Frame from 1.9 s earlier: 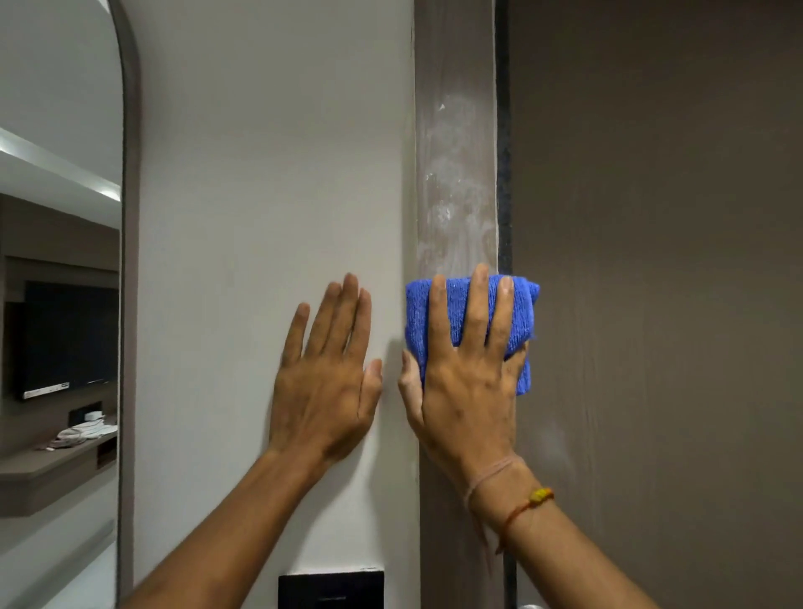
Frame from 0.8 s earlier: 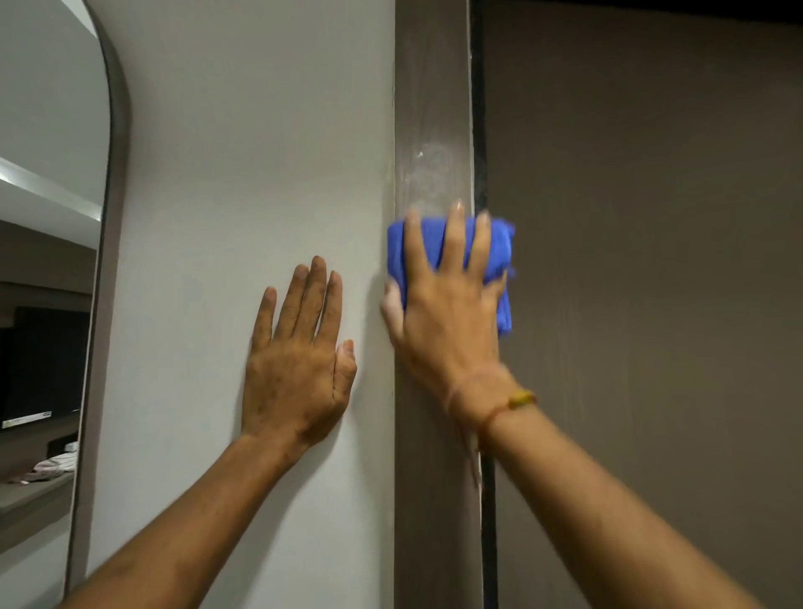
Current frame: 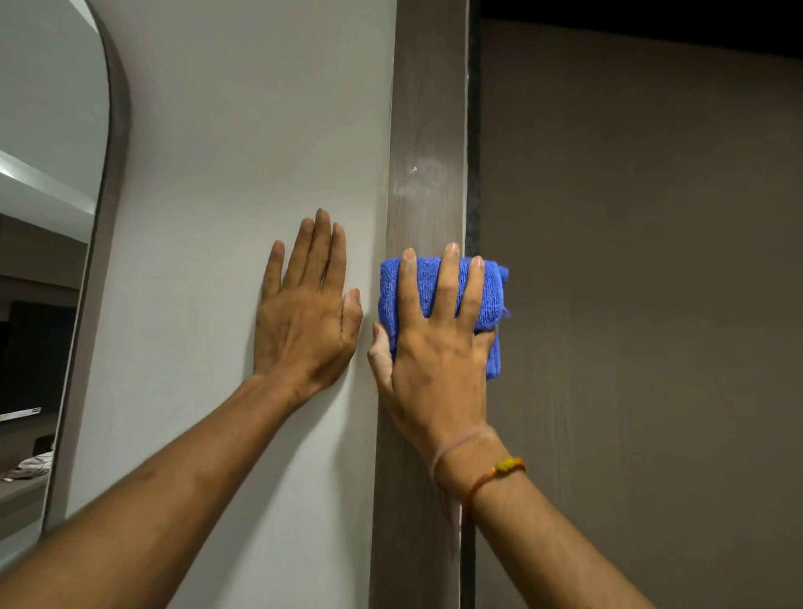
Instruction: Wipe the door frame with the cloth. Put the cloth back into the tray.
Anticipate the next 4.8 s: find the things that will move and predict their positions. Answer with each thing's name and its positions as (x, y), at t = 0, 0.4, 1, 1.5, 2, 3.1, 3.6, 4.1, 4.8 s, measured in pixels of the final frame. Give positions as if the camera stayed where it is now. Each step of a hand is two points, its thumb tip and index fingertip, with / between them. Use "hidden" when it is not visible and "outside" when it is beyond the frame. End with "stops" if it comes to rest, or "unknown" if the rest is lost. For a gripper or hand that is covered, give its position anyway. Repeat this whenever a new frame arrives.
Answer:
blue microfiber cloth: (442, 314) (442, 249) (442, 276) (449, 329) (447, 261) (434, 268) (433, 235) (437, 215) outside
right hand: (381, 323)/(414, 261) (384, 255)/(412, 190) (384, 286)/(409, 215) (390, 343)/(416, 274) (386, 267)/(422, 199) (369, 276)/(403, 210) (365, 244)/(400, 175) (373, 224)/(404, 151) outside

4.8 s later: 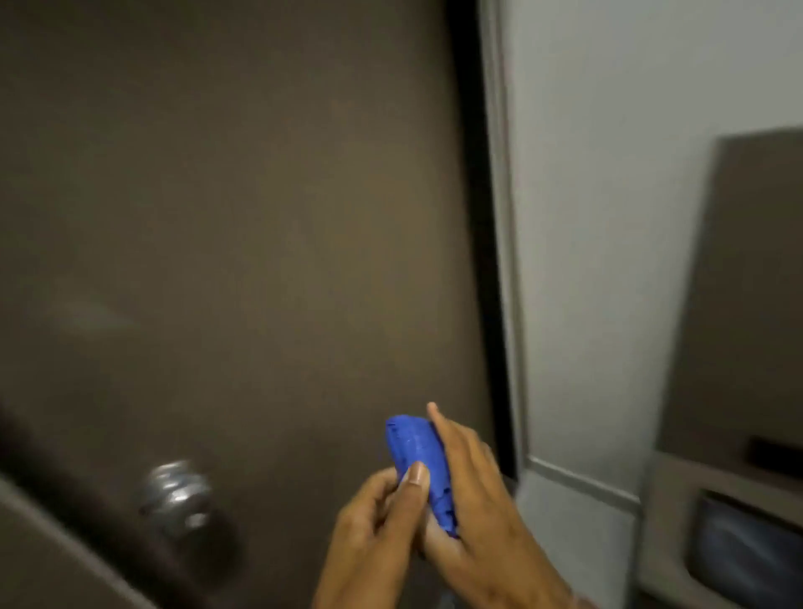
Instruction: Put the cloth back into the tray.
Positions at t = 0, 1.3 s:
blue microfiber cloth: (423, 467) (747, 541)
left hand: (429, 476)/(450, 491) (725, 545)/(717, 516)
right hand: (405, 498)/(431, 405) (765, 562)/(784, 544)

